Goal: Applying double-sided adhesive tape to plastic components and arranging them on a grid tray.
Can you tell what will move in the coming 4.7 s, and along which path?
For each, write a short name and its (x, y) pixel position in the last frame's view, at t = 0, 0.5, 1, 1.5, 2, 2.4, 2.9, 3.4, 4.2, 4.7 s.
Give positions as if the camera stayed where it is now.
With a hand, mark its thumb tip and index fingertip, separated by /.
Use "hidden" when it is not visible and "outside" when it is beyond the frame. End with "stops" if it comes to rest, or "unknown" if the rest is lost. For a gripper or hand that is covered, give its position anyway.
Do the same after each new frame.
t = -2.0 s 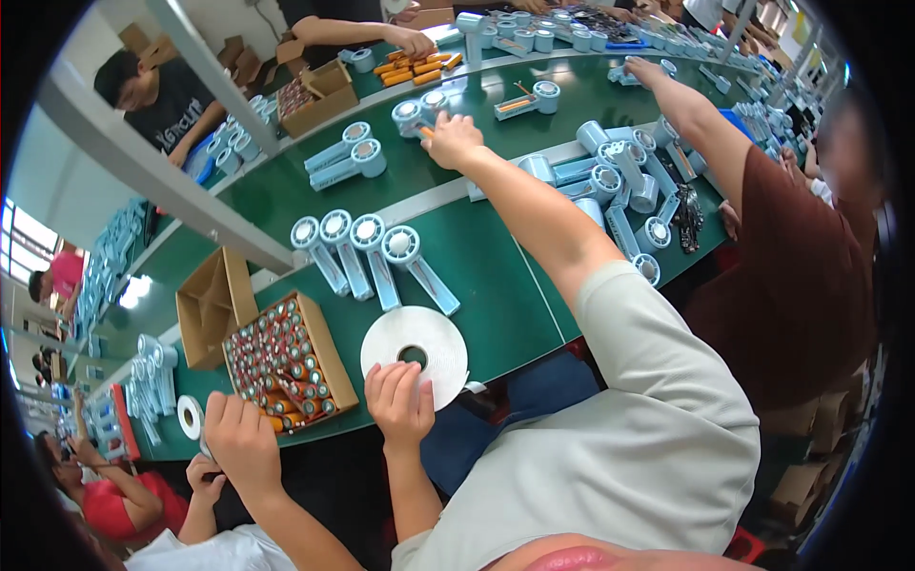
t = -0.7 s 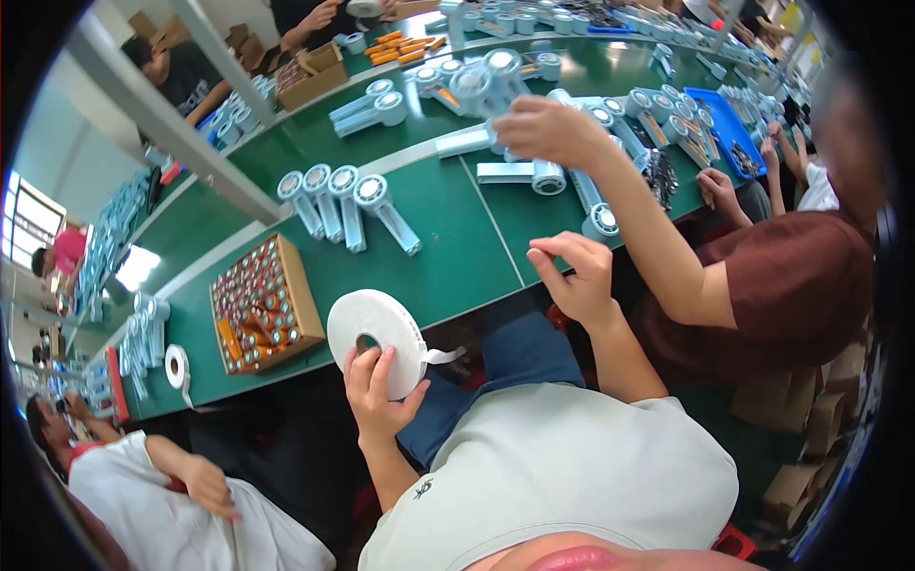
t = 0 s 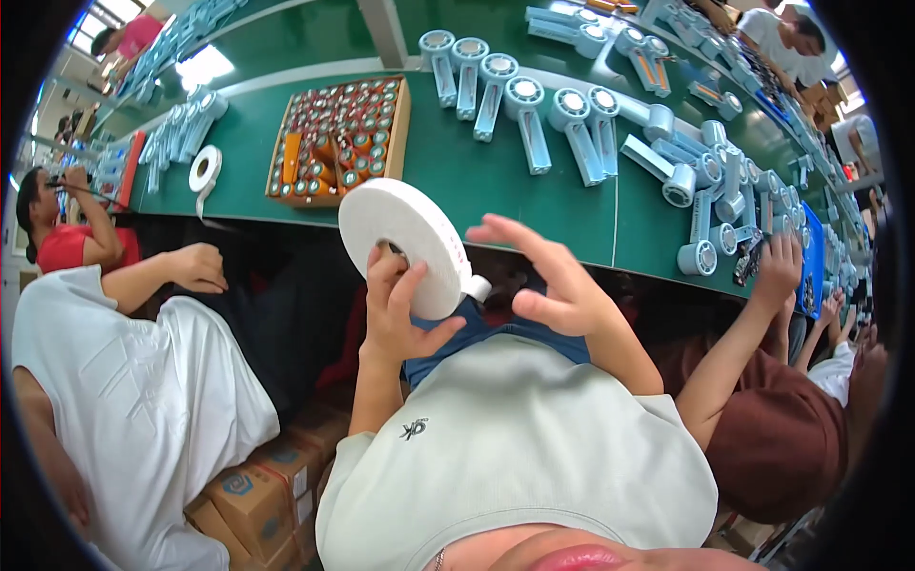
white double-sided tape roll: (403, 250) (315, 265) (326, 283) (361, 283) (378, 286) (383, 272) (416, 231) (437, 237) (478, 207) (492, 187)
bunch of orange batteries: hidden hidden (344, 164) (421, 137) (437, 175) (437, 145) stops
orange battery with wire leads: hidden hidden hidden hidden hidden (467, 172) (550, 226) (535, 251) (586, 230) (628, 200)
left hand: (461, 310)/(424, 262) (383, 300)/(325, 254) (389, 314)/(332, 277) (422, 327)/(372, 285) (430, 328)/(385, 283) (434, 319)/(391, 269) (460, 286)/(450, 243) (469, 290)/(483, 265) (527, 257)/(525, 218) (508, 239)/(520, 201)
right hand: (504, 261)/(504, 252) (490, 349)/(489, 346) (344, 154)/(368, 146) (397, 94)/(420, 110) (417, 137)/(435, 138) (464, 186)/(467, 171) (544, 242)/(532, 207) (529, 278)/(529, 242) (564, 237)/(582, 218) (621, 212)/(629, 188)

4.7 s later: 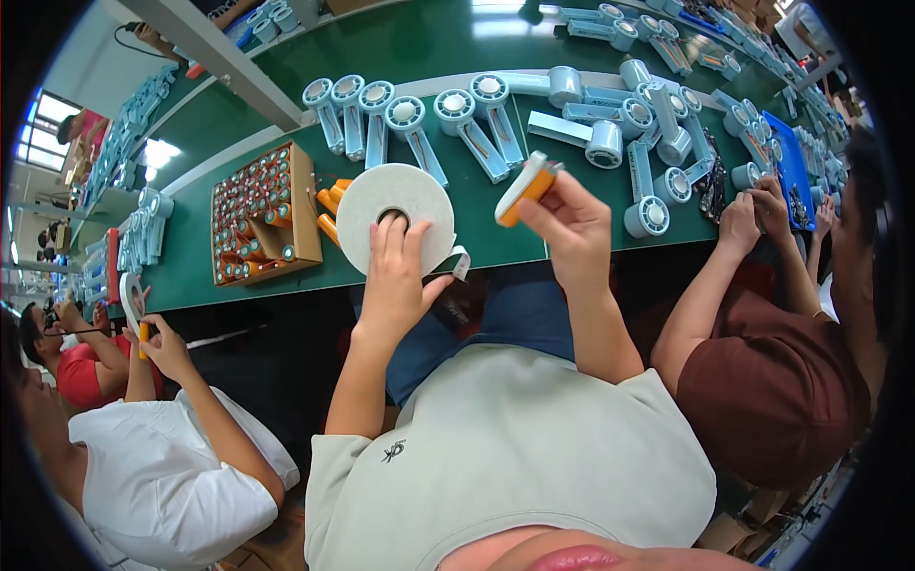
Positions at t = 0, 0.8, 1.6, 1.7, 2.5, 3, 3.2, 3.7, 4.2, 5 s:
white double-sided tape roll: (395, 220) (403, 229) (403, 229) (403, 229) (403, 229) (403, 229) (403, 229) (403, 229) (404, 225) (354, 230)
orange battery with wire leads: (526, 191) (556, 166) (530, 118) (528, 120) (510, 133) (500, 133) (504, 132) (510, 139) (496, 54) (560, 26)
light blue fan housing: (496, 116) (498, 116) (508, 131) (507, 132) (507, 123) (494, 119) (496, 117) (502, 124) (487, 37) (554, 18)
left hand: (433, 260)/(428, 223) (488, 126)/(489, 123) (498, 107)/(502, 103) (500, 105)/(504, 100) (503, 98)/(513, 87) (495, 106)/(506, 94) (493, 103)/(507, 90) (485, 107)/(505, 85) (415, 284)/(429, 227) (384, 293)/(374, 239)
right hand: (521, 207)/(524, 178) (542, 191)/(546, 159) (520, 133)/(535, 95) (519, 134)/(533, 96) (507, 140)/(508, 100) (497, 145)/(503, 109) (494, 148)/(500, 108) (505, 153)/(514, 119) (492, 63)/(506, 52) (557, 115)/(554, 86)

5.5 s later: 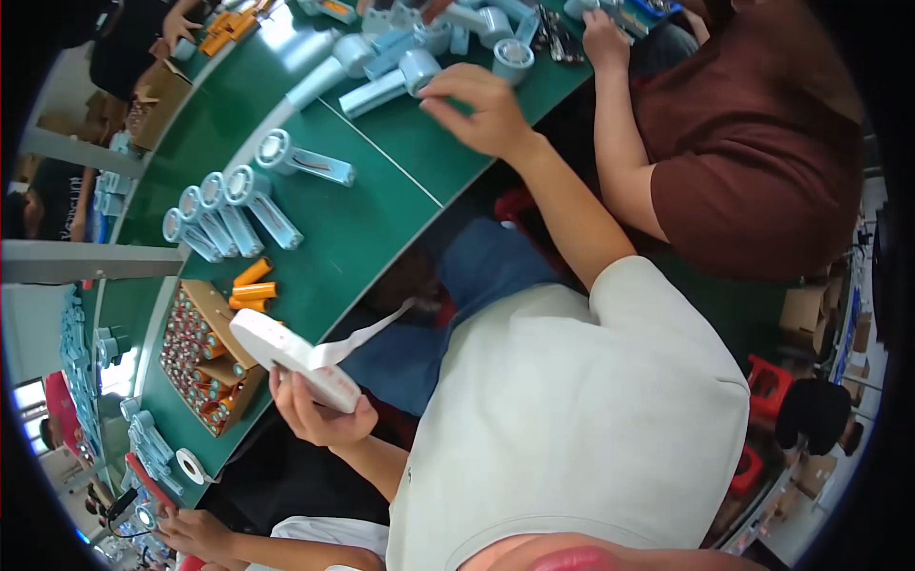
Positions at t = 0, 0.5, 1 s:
white double-sided tape roll: (293, 361) (278, 339) (270, 342)
left hand: (360, 393)/(299, 373) (355, 370)/(281, 351) (350, 380)/(277, 352)
right hand: (430, 104)/(425, 92) (468, 133)/(481, 86) (387, 164)/(437, 109)

